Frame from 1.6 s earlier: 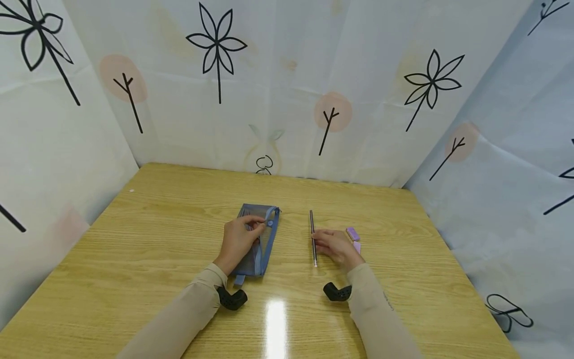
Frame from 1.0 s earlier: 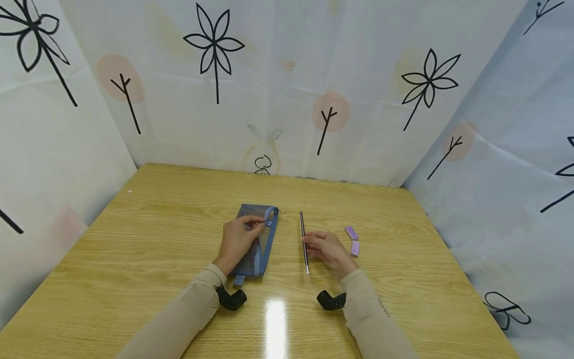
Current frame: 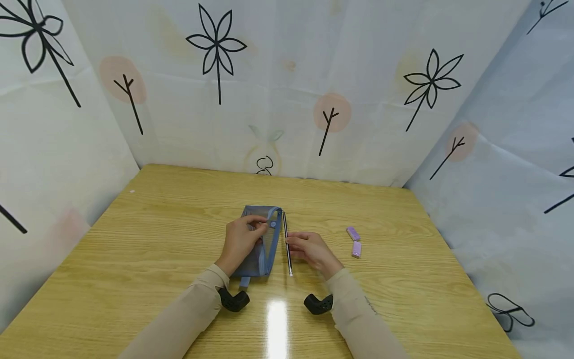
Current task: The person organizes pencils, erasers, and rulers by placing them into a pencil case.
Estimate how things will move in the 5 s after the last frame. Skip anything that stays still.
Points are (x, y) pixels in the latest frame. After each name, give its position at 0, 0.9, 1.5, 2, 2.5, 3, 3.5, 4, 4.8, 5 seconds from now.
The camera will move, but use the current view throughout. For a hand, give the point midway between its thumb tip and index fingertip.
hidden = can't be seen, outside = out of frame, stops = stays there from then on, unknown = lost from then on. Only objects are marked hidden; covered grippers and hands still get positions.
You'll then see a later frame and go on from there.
black pencil: (288, 244) (272, 247) hidden hidden hidden hidden hidden hidden hidden hidden
right hand: (286, 239) (271, 235) (267, 233) (265, 234) (265, 237) (269, 236) (311, 234) (360, 240) (354, 249) (353, 250)

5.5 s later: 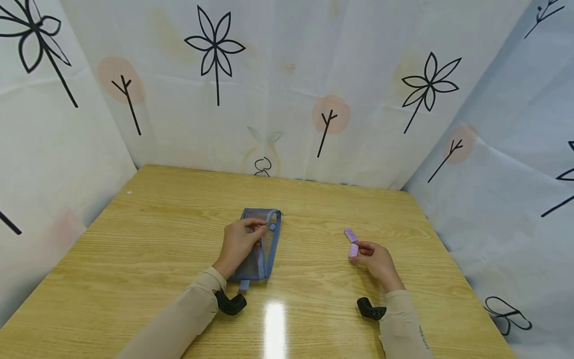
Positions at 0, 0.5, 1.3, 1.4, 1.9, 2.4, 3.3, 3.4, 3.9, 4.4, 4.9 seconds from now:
light purple eraser: (353, 251) (352, 251) (352, 249) (351, 250) (347, 249) (335, 248) (326, 243) (324, 242) (316, 240) (310, 240) (301, 241)
right hand: (353, 253) (352, 253) (351, 252) (350, 252) (347, 252) (334, 249) (325, 244) (323, 244) (314, 241) (307, 241) (299, 244)

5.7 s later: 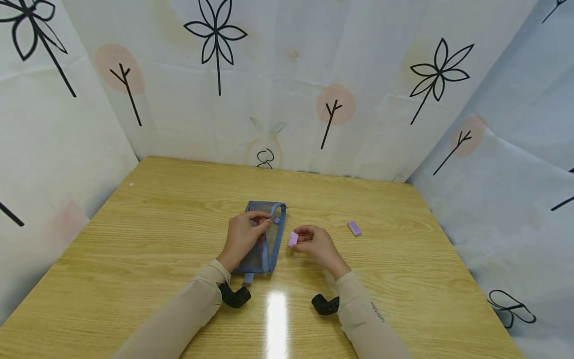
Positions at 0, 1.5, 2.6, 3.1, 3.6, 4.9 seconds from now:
light purple eraser: (293, 239) (272, 246) stops
right hand: (290, 241) (269, 248) (267, 250) (267, 249) (309, 224) (352, 228)

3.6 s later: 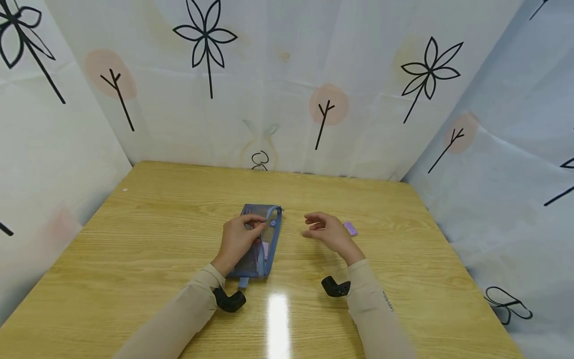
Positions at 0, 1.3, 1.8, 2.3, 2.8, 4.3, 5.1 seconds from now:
right hand: (303, 226) (348, 228) (347, 228) (347, 228) (346, 228) (344, 229) (340, 227)

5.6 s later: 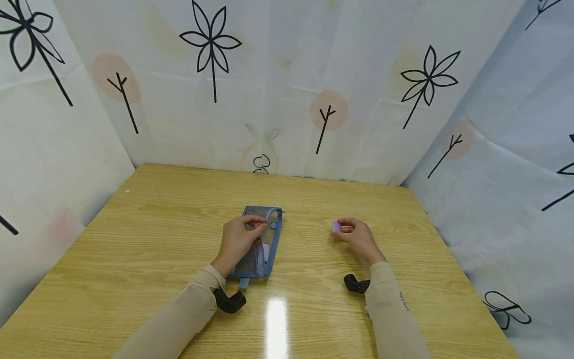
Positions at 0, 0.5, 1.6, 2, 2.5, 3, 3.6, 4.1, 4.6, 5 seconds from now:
purple eraser: (336, 227) (328, 223) (316, 221) (311, 221) (304, 222) (294, 222) (284, 225) (275, 230) (272, 231) (270, 233)
right hand: (334, 228) (325, 224) (313, 222) (308, 222) (301, 222) (292, 223) (281, 226) (273, 231) (269, 233) (267, 235)

